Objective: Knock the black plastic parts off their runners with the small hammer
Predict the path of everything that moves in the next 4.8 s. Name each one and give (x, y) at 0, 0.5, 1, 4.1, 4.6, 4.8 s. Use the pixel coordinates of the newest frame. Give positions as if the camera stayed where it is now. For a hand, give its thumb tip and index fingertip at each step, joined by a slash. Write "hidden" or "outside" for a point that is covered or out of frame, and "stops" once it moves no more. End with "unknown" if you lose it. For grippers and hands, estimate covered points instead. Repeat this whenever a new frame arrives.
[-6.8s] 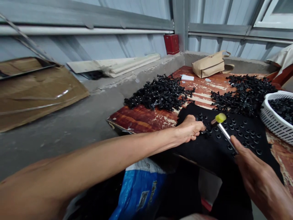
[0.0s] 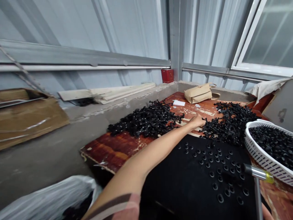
small hammer with yellow tip: hidden hidden (259, 200) (208, 182) (194, 154) (190, 154)
black plastic runner pieces: hidden (208, 125) (210, 177) (174, 155) stops
left hand: (204, 123)/(202, 125) (211, 126)/(211, 123) (216, 192)/(216, 175) (176, 144)/(171, 150) stops

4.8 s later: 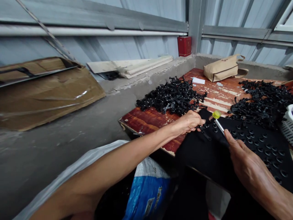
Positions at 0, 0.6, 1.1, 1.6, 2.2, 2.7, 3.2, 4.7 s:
small hammer with yellow tip: (224, 132) (233, 133) (235, 138) (234, 139) (233, 139) (232, 138) (229, 134) (225, 132)
right hand: (234, 154)/(227, 130) (238, 152)/(235, 127) (240, 156)/(237, 133) (240, 157)/(236, 135) (239, 156)/(234, 134) (239, 158)/(234, 135) (238, 152)/(230, 129) (239, 149)/(224, 130)

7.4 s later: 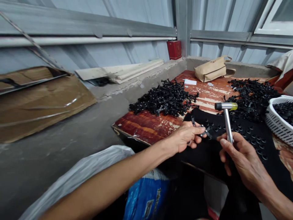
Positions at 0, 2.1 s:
left hand: (207, 129)/(202, 131) (203, 124)/(201, 125)

